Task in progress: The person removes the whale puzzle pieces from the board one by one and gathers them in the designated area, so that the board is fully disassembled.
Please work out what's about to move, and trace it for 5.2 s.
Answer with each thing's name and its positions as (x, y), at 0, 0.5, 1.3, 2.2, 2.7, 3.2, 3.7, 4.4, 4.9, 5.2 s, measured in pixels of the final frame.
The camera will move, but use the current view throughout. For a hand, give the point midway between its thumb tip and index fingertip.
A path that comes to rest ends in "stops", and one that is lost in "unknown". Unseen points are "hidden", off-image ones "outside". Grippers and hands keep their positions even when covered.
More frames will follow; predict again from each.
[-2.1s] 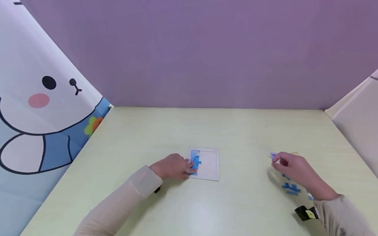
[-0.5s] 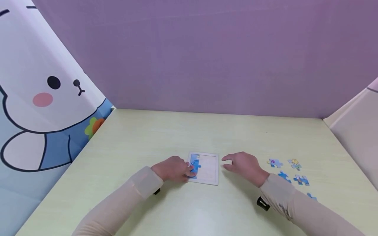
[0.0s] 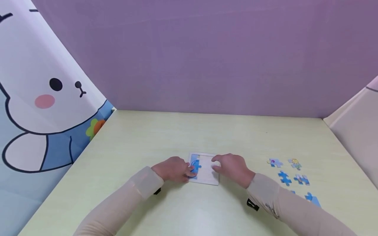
right hand: (212, 166) (207, 163) (199, 163) (199, 167) (198, 165) (199, 165) (199, 163) (196, 160) (199, 163) (200, 166)

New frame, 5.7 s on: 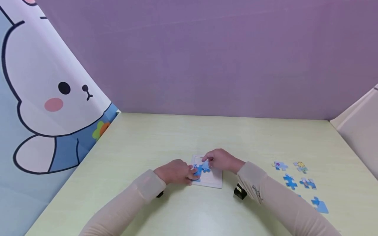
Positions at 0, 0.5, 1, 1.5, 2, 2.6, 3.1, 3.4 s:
pale blue corner puzzle piece: (206, 167) (215, 166) (227, 165) (243, 163) (261, 163) (263, 161) (261, 161) hidden
left hand: (193, 183) (194, 182) (194, 182) (194, 182) (195, 180) (196, 181) (198, 173) unknown
right hand: (205, 164) (215, 163) (226, 161) (242, 159) (260, 159) (262, 158) (259, 157) unknown

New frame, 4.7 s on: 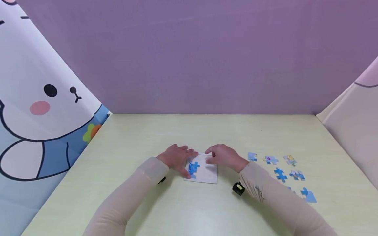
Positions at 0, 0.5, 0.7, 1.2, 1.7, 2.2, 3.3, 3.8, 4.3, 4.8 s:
blue puzzle piece with white streaks: (194, 166) (193, 166) (193, 165) (193, 165) (193, 166) (196, 165) (239, 158) (252, 158) (257, 165) (259, 167)
right hand: (204, 159) (194, 167) (194, 167) (194, 169) (193, 165) (197, 162) (240, 157) (253, 156) (258, 162) (259, 164)

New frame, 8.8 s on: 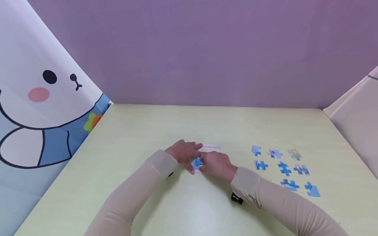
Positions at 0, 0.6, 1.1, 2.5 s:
blue corner puzzle piece: (197, 164) (203, 164) (220, 163) hidden
right hand: (198, 166) (205, 165) (223, 164) unknown

